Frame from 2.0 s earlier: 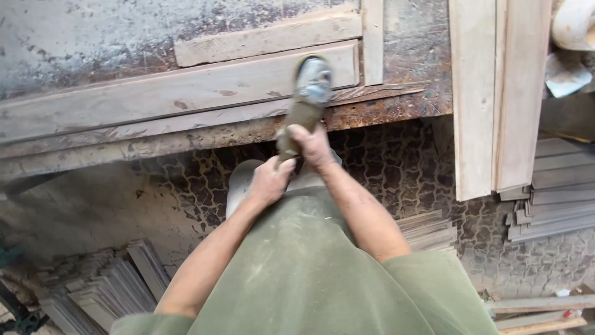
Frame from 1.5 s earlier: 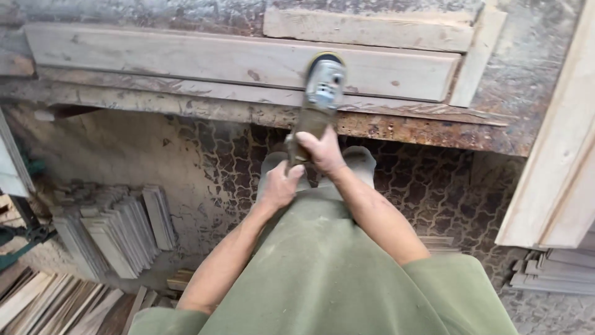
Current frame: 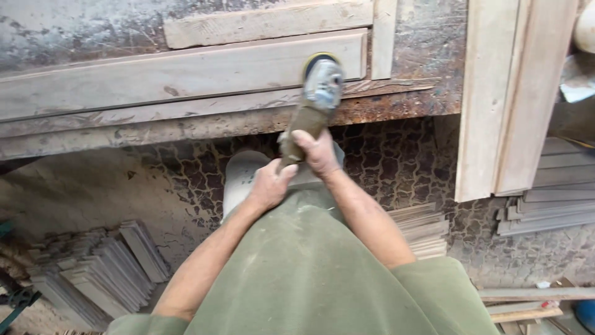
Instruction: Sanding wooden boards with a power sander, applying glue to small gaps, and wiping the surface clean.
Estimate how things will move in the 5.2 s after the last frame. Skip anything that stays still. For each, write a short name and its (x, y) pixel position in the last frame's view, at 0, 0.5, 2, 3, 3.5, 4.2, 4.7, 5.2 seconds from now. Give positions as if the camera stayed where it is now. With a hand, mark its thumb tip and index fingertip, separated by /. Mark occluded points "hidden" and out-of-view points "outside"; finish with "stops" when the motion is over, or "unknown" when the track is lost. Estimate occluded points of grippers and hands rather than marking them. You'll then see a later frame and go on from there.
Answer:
handheld power disc sander: (313, 108) (272, 114) (154, 133) (288, 111) (90, 125) outside outside (55, 100)
left hand: (296, 166)/(289, 171) (271, 176)/(267, 187) (167, 190)/(181, 201) (267, 169)/(263, 172) (103, 186)/(120, 194) (13, 187)/(39, 204) outside/(18, 216) (38, 164)/(61, 173)
right hand: (290, 135)/(298, 123) (248, 150)/(260, 127) (132, 161)/(140, 146) (276, 127)/(274, 118) (72, 151)/(77, 141) outside outside (57, 120)/(67, 112)

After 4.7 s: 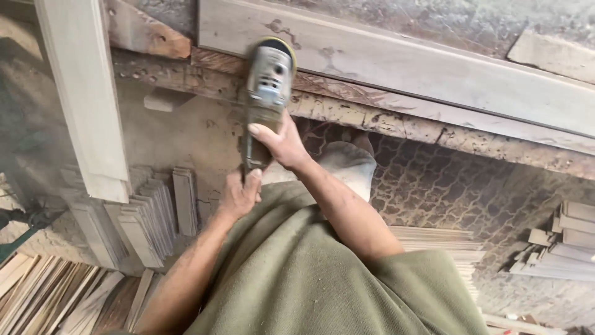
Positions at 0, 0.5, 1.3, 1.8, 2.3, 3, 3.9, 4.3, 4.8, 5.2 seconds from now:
handheld power disc sander: (267, 102) (365, 97) (258, 59) (246, 67) (359, 85) (229, 79) (575, 174) (565, 174) (344, 128) (381, 143)
left hand: (262, 167)/(260, 191) (330, 156)/(312, 160) (261, 129)/(263, 155) (244, 139)/(255, 166) (330, 150)/(310, 156) (239, 144)/(250, 172) (555, 224)/(513, 219) (532, 220)/(487, 208) (337, 182)/(339, 205) (365, 199)/(357, 221)
right hand: (248, 129)/(257, 110) (349, 113)/(348, 104) (232, 78)/(240, 62) (221, 91)/(232, 71) (332, 110)/(333, 105) (211, 106)/(227, 88) (531, 176)/(535, 163) (549, 175)/(533, 163) (324, 152)/(327, 131) (366, 169)/(370, 150)

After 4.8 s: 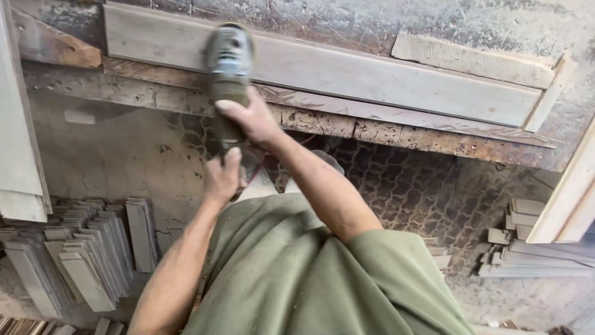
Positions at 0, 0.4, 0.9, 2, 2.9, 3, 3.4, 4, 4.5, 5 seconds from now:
handheld power disc sander: (230, 86) (278, 102) (504, 131) (334, 124) (375, 119) (395, 121) (374, 120) (427, 137) (415, 137) (427, 125)
left hand: (237, 146)/(248, 173) (275, 164)/(276, 193) (487, 174)/(452, 177) (333, 151)/(329, 134) (370, 142)/(364, 140) (397, 144)/(381, 143) (374, 144)/(363, 143) (418, 160)/(405, 161) (412, 160)/(395, 162) (423, 146)/(401, 148)
right hand: (205, 106)/(215, 91) (259, 125)/(267, 111) (486, 139)/(477, 136) (325, 140)/(329, 121) (377, 129)/(373, 118) (390, 133)/(390, 118) (372, 134)/(369, 118) (413, 150)/(414, 134) (400, 151)/(401, 137) (423, 136)/(421, 121)

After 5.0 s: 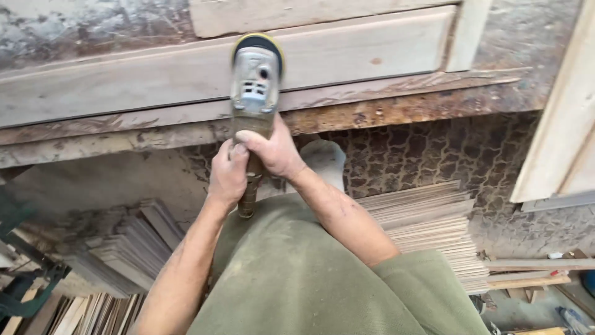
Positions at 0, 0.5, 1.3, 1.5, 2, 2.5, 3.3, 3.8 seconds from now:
handheld power disc sander: (253, 114) (407, 91) (218, 126) (227, 128) (117, 144) (138, 160) (148, 159) (165, 152)
left hand: (246, 145)/(246, 144) (390, 127)/(365, 129) (210, 162)/(214, 160) (228, 160)/(233, 160) (108, 175)/(138, 170) (140, 197)/(156, 177) (137, 188)/(166, 179) (155, 179)/(170, 173)
right hand: (234, 136)/(245, 111) (399, 106)/(381, 96) (186, 152)/(216, 143) (202, 149)/(198, 140) (105, 169)/(108, 152) (117, 190)/(135, 158) (135, 182)/(145, 153) (158, 174)/(164, 150)

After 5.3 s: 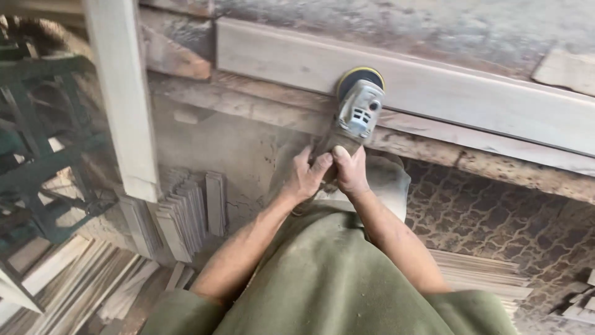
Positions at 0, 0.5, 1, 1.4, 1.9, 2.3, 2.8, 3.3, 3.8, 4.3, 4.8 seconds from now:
handheld power disc sander: (349, 133) (236, 104) (216, 100) (274, 108) (266, 121) (442, 135) (236, 116) (384, 161) outside (481, 274) outside
left hand: (337, 153)/(332, 151) (215, 123)/(226, 124) (192, 113)/(207, 117) (250, 129)/(259, 131) (248, 145)/(262, 144) (424, 157)/(408, 151) (227, 136)/(239, 133) (384, 188)/(375, 185) outside/(592, 249) outside/(505, 334) (548, 313)/(527, 293)
right hand: (334, 149)/(332, 145) (210, 111)/(216, 97) (195, 114)/(207, 94) (245, 123)/(250, 113) (247, 135)/(255, 120) (442, 145)/(419, 139) (217, 133)/(224, 125) (389, 180)/(393, 168) outside outside/(511, 307) outside

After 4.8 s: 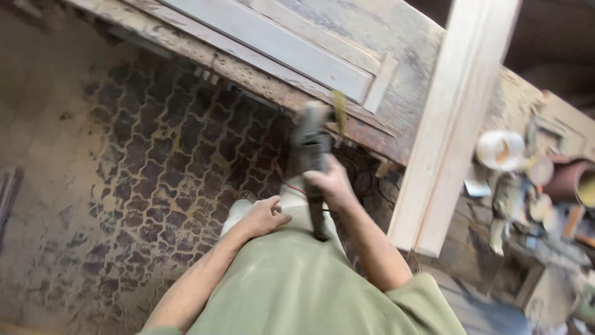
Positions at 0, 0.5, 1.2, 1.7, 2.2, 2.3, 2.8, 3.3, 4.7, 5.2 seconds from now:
handheld power disc sander: (314, 158) (449, 121) (435, 126) stops
small white glue bottle: hidden hidden hidden hidden (542, 147) (542, 147) (553, 152) (563, 158) (348, 94) (349, 88)
left hand: (288, 221)/(280, 213) (300, 169)/(289, 164) (244, 159)/(235, 164) (191, 114)/(186, 124) (306, 94)/(292, 93) (332, 111)/(320, 107) (382, 124)/(371, 116) (370, 142)/(358, 141) (352, 95)/(347, 101) (354, 89)/(348, 97)
right hand: (304, 177)/(309, 161) (429, 126)/(452, 123) (382, 112)/(397, 101) (276, 104)/(283, 110) (449, 153)/(449, 155) (491, 168)/(488, 171) (548, 155)/(546, 152) (581, 155)/(571, 163) (378, 108)/(392, 88) (378, 106)/(393, 87)

